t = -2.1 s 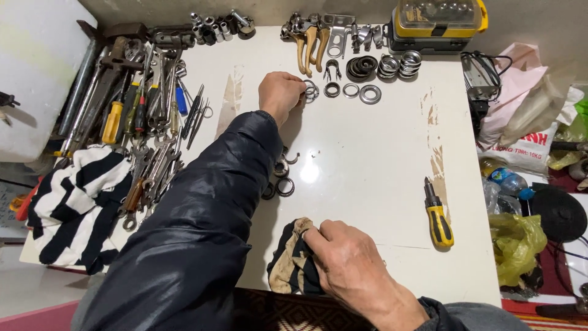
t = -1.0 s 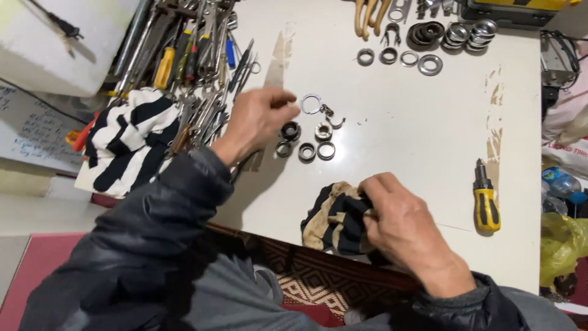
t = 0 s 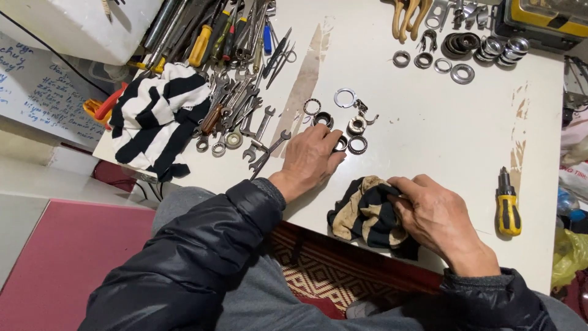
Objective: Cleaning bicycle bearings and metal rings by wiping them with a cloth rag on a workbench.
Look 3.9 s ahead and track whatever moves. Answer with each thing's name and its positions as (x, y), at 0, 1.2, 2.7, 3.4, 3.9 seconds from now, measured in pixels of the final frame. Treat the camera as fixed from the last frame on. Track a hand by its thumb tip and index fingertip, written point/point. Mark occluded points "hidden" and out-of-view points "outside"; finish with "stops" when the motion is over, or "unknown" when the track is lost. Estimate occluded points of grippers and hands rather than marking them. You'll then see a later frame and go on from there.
black and tan striped rag: (369, 213) (375, 213) (405, 197) (397, 198) (395, 201)
flat silver lock ring: (345, 97) (345, 99) (392, 180) (385, 168) (383, 170)
dark steel bearing cup: (339, 143) (330, 157) stops
left hand: (342, 154)/(338, 134) (339, 107)/(339, 100) (385, 190)/(391, 176) (375, 174)/(379, 169) (372, 176)/(374, 168)
right hand: (398, 203)/(389, 183) (408, 190)/(408, 181) (402, 190)/(414, 179) (390, 184)/(403, 179) (418, 169)/(419, 164)

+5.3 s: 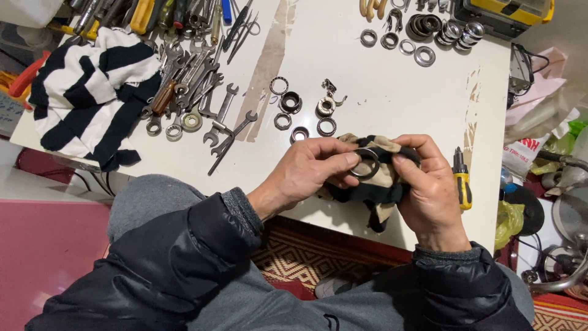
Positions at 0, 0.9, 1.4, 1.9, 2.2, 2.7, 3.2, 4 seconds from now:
black and tan striped rag: (379, 182) (369, 186) (373, 179) (365, 183) (366, 182) (364, 184) (357, 179) (363, 184)
flat silver lock ring: (363, 164) (345, 139) (348, 142) (357, 156) (359, 164) (355, 165) (347, 154) (353, 164)
left hand: (355, 158)/(360, 153) (336, 132)/(341, 130) (339, 136)/(341, 135) (349, 165)/(352, 159) (354, 174)/(358, 156) (351, 173)/(355, 163) (343, 158)/(349, 150) (352, 174)/(353, 164)
right hand: (396, 154)/(398, 143) (384, 159)/(368, 154) (373, 187)/(371, 166) (367, 164)/(369, 168) (369, 163)/(369, 167) (365, 164)/(367, 162) (354, 167)/(365, 158) (361, 169)/(364, 167)

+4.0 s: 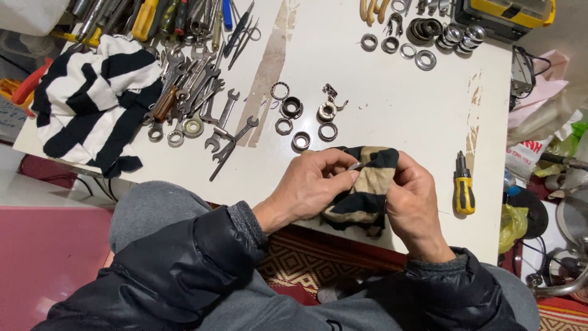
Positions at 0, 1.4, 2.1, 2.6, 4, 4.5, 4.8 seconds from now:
left hand: (355, 177)/(355, 166) (353, 164)/(355, 158) (345, 154)/(343, 153) (348, 169)/(347, 166) (349, 170)/(348, 159) (346, 158)/(348, 153) (350, 166)/(353, 161)

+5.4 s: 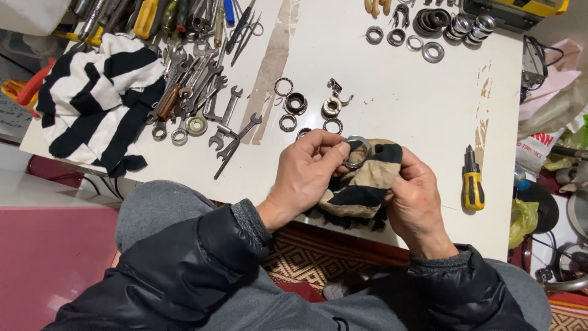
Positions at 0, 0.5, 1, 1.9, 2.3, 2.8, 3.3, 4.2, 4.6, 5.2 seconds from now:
flat silver lock ring: (356, 152) (357, 151) (358, 158) (358, 155) (360, 155) (358, 160) (357, 160) (364, 160) (356, 154) (351, 164)
left hand: (343, 146)/(342, 144) (349, 150)/(352, 148) (356, 161)/(358, 156) (354, 157)/(356, 154) (352, 159)/(355, 151) (357, 166)/(357, 155) (355, 168)/(355, 154) (361, 172)/(365, 157) (353, 148)/(352, 161) (351, 179)/(359, 159)
right hand: (371, 164)/(375, 159) (371, 162)/(370, 169) (369, 161)/(370, 171) (369, 165)/(366, 177) (371, 161)/(371, 166) (369, 163)/(370, 168) (374, 161)/(375, 171) (384, 168)/(375, 162) (374, 157)/(371, 159) (363, 168)/(366, 179)

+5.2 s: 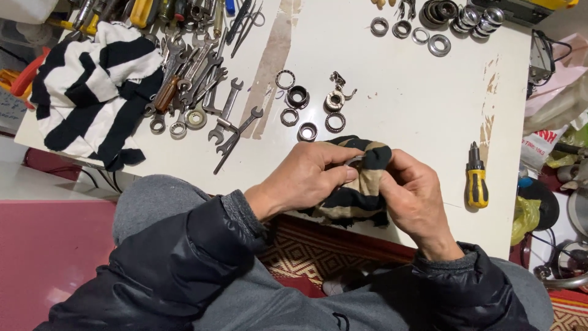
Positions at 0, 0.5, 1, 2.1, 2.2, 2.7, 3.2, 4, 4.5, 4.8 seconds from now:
black and tan striped rag: (358, 184) (355, 184) (358, 184) (371, 171) (376, 171) (359, 184) (353, 182) (355, 183) stops
flat silver lock ring: (355, 161) (354, 161) (357, 155) (354, 139) (354, 141) (360, 158) (356, 162) (356, 163) (356, 156) (359, 158)
left hand: (355, 177)/(363, 156) (353, 168)/(362, 162) (351, 158)/(359, 155) (339, 143)/(345, 137) (337, 141)/(342, 134) (356, 171)/(351, 151) (353, 169)/(362, 163) (350, 164)/(361, 161) (350, 157)/(359, 147) (354, 156)/(366, 150)
right hand: (366, 165)/(369, 177) (366, 170)/(366, 179) (370, 161)/(370, 164) (396, 154)/(395, 143) (399, 154)/(399, 138) (376, 157)/(373, 162) (362, 165)/(361, 177) (366, 166)/(365, 173) (372, 160)/(371, 167) (370, 160)/(369, 168)

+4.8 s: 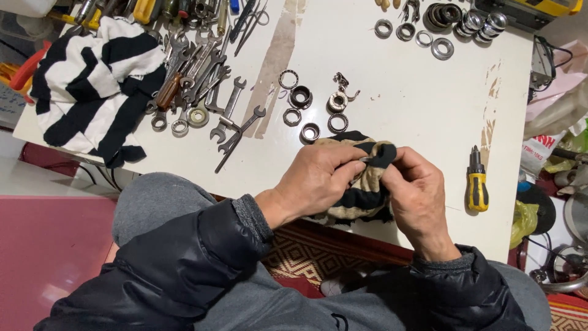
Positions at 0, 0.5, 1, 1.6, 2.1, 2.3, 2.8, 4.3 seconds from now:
left hand: (360, 158)/(371, 152) (354, 163)/(362, 159) (361, 159)/(366, 152) (358, 164)/(360, 152) (361, 156)/(371, 148) (356, 151)/(366, 146) (359, 163)/(364, 156) (359, 166)/(365, 150)
right hand: (375, 162)/(373, 170) (374, 165)/(374, 174) (384, 158)/(383, 167) (388, 154)/(387, 165) (382, 158)/(381, 162) (394, 154)/(391, 152) (380, 161)/(380, 170) (377, 162)/(372, 167)

